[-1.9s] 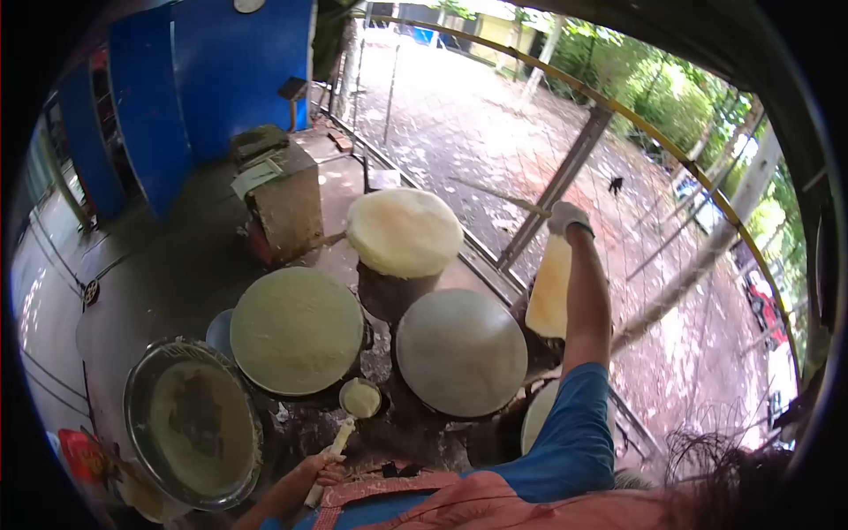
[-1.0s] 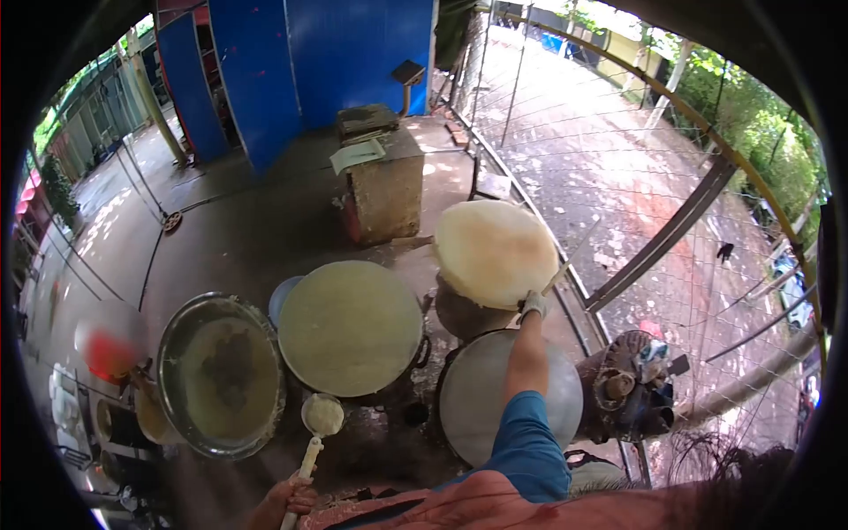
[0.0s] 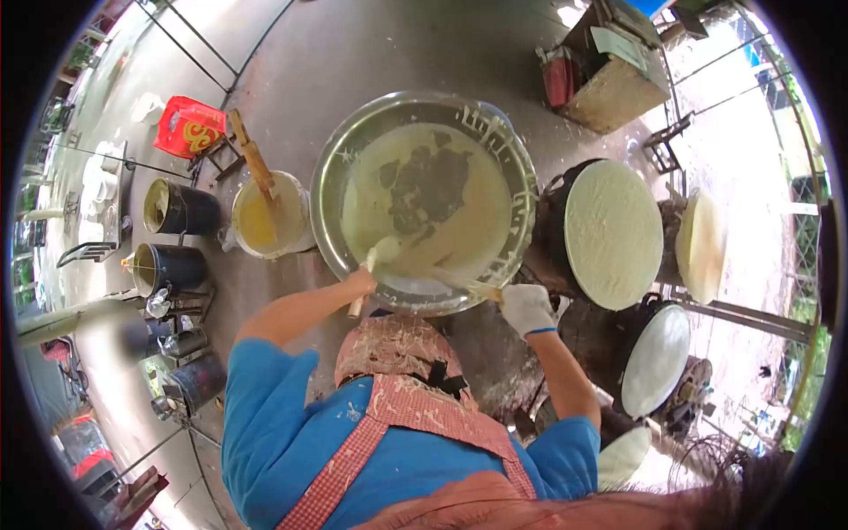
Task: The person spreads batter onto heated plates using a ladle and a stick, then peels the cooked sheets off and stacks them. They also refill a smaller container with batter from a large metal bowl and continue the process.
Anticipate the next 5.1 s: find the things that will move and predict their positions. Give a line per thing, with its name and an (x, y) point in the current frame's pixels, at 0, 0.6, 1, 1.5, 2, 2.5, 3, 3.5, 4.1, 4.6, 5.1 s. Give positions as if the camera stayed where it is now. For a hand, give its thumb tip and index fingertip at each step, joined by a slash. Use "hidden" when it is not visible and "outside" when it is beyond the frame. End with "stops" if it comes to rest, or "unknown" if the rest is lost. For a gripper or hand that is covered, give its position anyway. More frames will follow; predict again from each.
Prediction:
metal ladle with batter-coated handle: (372, 265) (386, 259) (401, 254) (386, 256) (363, 242) (389, 247) (380, 220) (412, 246) (542, 501) outside outside
long flat wooden spreading stick: (470, 286) (455, 284) (445, 286) (517, 335) (454, 276) (450, 301) (441, 290) (454, 334) (479, 493) outside outside
left hand: (383, 283)/(382, 275) (373, 269)/(367, 256) (399, 275)/(394, 275) (367, 309)/(373, 286) (353, 269)/(332, 278) (370, 268)/(367, 266) (358, 230)/(370, 235) (382, 270)/(395, 257) (535, 493)/(532, 492) outside outside
right hand: (506, 303)/(514, 303) (490, 322)/(503, 321) (465, 328)/(477, 333) (519, 370)/(537, 359) (466, 353)/(465, 347) (446, 373)/(456, 370) (443, 362)/(458, 359) (448, 398)/(457, 397) (420, 509)/(418, 509) outside outside

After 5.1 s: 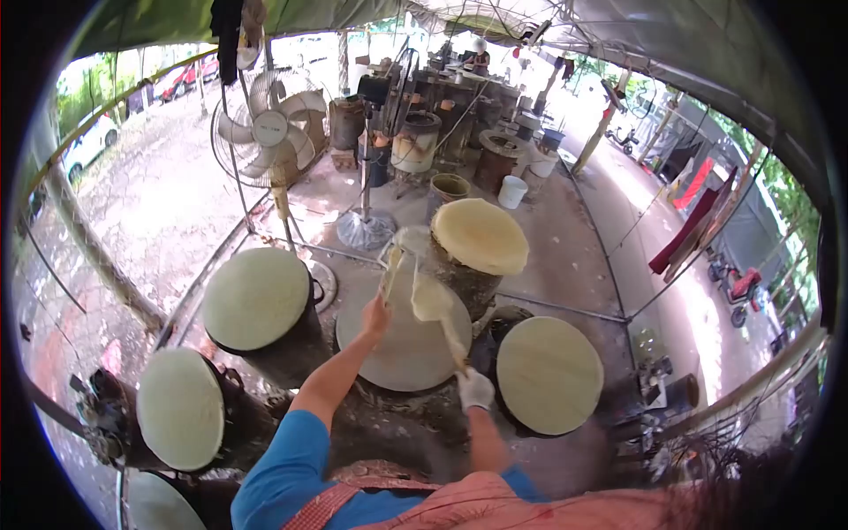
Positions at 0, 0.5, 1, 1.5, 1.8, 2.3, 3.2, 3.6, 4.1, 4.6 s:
metal ladle with batter-coated handle: (392, 265) (323, 365) (323, 372) (313, 406) (318, 440) (311, 461) (310, 474) (293, 477) (279, 479) (301, 473)
long flat wooden spreading stick: (448, 331) (436, 339) (405, 331) (456, 313) (452, 316) (422, 306) (377, 326) (477, 375) (420, 390) (385, 382)
left hand: (383, 304)/(381, 292) (315, 408)/(312, 378) (319, 413)/(309, 387) (331, 446)/(318, 429) (340, 452)/(328, 443) (334, 490)/(326, 489) (331, 498)/(331, 510) (303, 506)/(295, 514) (285, 528)/(285, 503) (307, 516)/(310, 496)
right hand: (460, 374)/(467, 374) (436, 367)/(440, 366) (429, 367)/(429, 362) (467, 324)/(466, 332) (459, 329)/(458, 334) (443, 309)/(442, 314) (433, 319)/(426, 319) (525, 420)/(522, 413) (423, 434)/(429, 433) (415, 424)/(420, 419)

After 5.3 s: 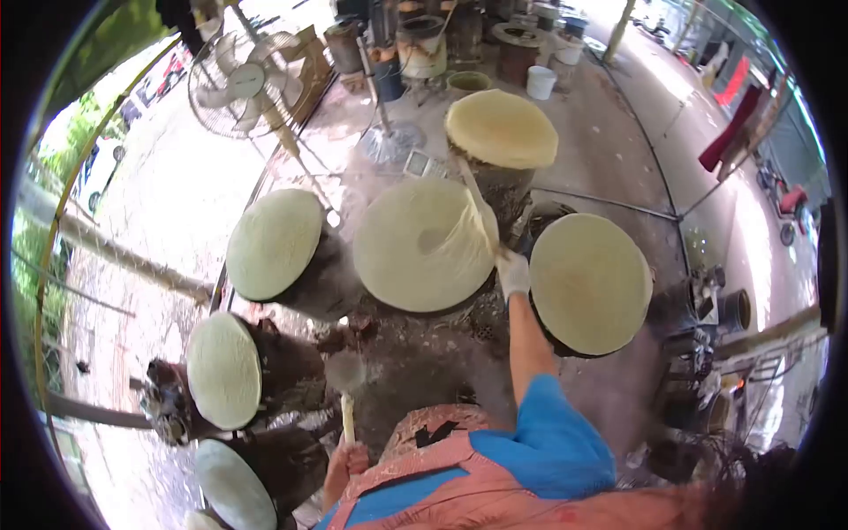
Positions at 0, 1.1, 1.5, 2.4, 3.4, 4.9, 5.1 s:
metal ladle with batter-coated handle: (347, 401) (338, 329) (388, 294) (323, 459) (315, 490) outside outside
long flat wooden spreading stick: (481, 212) (481, 243) (442, 299) (305, 345) (189, 294) outside outside
thin round cooked sheet: (224, 370) (224, 370) (224, 370) (224, 370) (224, 370) (177, 488) (165, 507)
left hand: (347, 439)/(347, 446) (341, 358)/(333, 370) (414, 319)/(402, 315) (336, 466)/(331, 455) (338, 504)/(329, 493) outside outside
right hand: (495, 250)/(497, 250) (498, 297)/(504, 291) (468, 350)/(479, 347) (357, 365)/(362, 349) (220, 316)/(225, 311) (142, 505)/(139, 498) (140, 526)/(135, 521)

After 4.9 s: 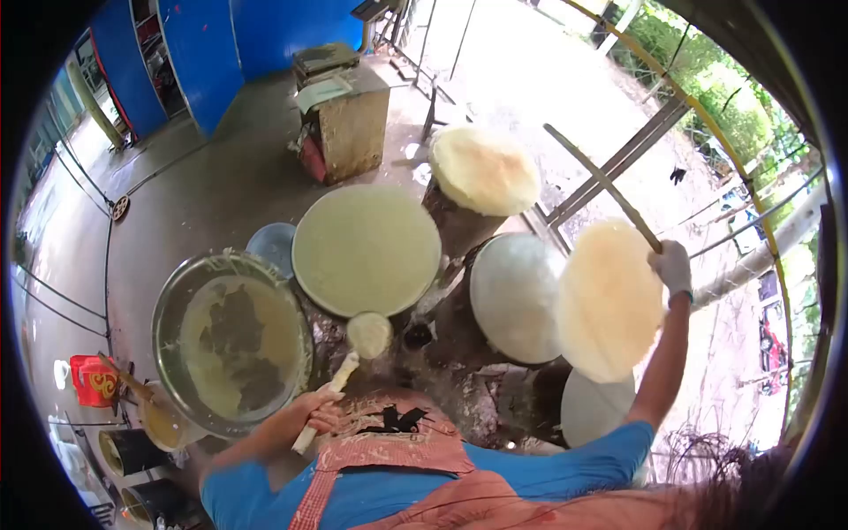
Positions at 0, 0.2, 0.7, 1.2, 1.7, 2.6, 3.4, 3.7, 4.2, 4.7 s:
metal ladle with batter-coated handle: (348, 364) (350, 339) (329, 339) (317, 357) (218, 388) (240, 345) (235, 318) (262, 330) (172, 343) (173, 383)
long flat wooden spreading stick: (606, 185) (573, 120) (441, 154) (447, 187) (287, 282) (270, 341) (285, 349) (274, 348) (264, 346) (251, 376)
thin round cooked sheet: (610, 299) (594, 215) (490, 153) (485, 168) stops
left hand: (339, 393)/(339, 392) (341, 374)/(342, 379) (322, 365)/(331, 365) (290, 398)/(310, 390) (225, 416)/(230, 417) (249, 369)/(246, 365) (242, 347)/(234, 332) (265, 354)/(258, 345) (182, 384)/(185, 363) (176, 410)/(186, 399)
right hand: (653, 254)/(655, 256) (625, 172)/(629, 170) (476, 166)/(478, 162) (447, 207)/(453, 209) (335, 315)/(346, 308) (303, 367)/(311, 361) (303, 384)/(314, 381) (290, 378)/(299, 377) (319, 396)/(322, 366) (306, 419)/(308, 414)

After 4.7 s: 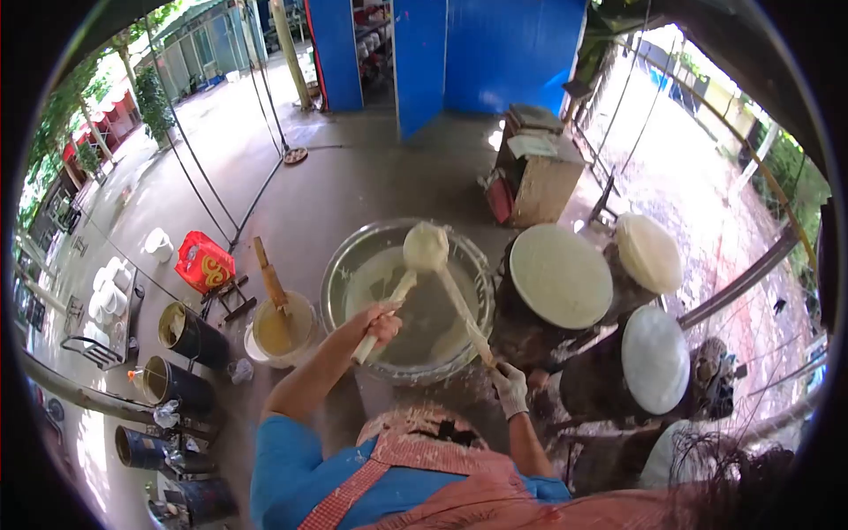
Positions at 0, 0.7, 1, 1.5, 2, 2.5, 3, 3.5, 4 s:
metal ladle with batter-coated handle: (408, 280) (473, 280) (558, 358) (682, 344) (681, 325) (600, 325) (609, 326) (586, 354) (575, 364)
long flat wooden spreading stick: (465, 315) (518, 364) (560, 413) (693, 416) (672, 381) (666, 405) (670, 352) (687, 371) (668, 344)
left hand: (398, 300)/(402, 301) (441, 321)/(450, 313) (545, 364)/(559, 374) (672, 362)/(671, 351) (661, 335)/(672, 322) (573, 338)/(581, 323) (578, 346)/(586, 326) (572, 378)/(576, 357) (567, 393)/(554, 378)
right hand: (495, 367)/(494, 366) (527, 420)/(535, 416) (565, 460)/(568, 458) (673, 458)/(674, 458) (657, 408)/(657, 410) (650, 404)/(651, 405) (659, 386)/(655, 387) (678, 395)/(674, 395) (673, 384)/(670, 382)

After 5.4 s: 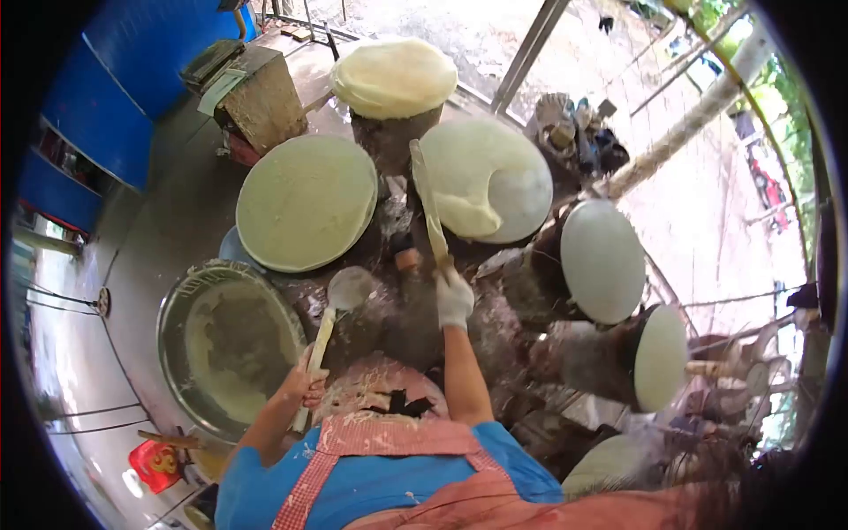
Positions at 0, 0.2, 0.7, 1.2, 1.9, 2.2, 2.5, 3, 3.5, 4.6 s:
metal ladle with batter-coated handle: (329, 321) (319, 330) (311, 327) (375, 296) (360, 295) (356, 280) (381, 237) (455, 201) (392, 271) (234, 404)
long flat wooden spreading stick: (429, 209) (483, 248) (509, 224) (466, 234) (561, 199) (531, 201) (521, 207) (511, 231) (434, 220) (242, 269)
left hand: (328, 377)/(316, 348) (302, 386)/(310, 368) (301, 392)/(312, 365) (362, 350)/(373, 326) (356, 340)/(361, 323) (343, 320)/(334, 330) (368, 268)/(371, 266) (469, 226)/(462, 228) (387, 294)/(390, 297) (246, 428)/(248, 445)
right hand: (441, 273)/(450, 272) (478, 301)/(488, 298) (499, 266)/(499, 270) (483, 278)/(488, 274) (545, 241)/(541, 239) (531, 254)/(529, 253) (540, 243)/(542, 243) (510, 289)/(519, 285) (475, 299)/(484, 290) (298, 251)/(300, 240)

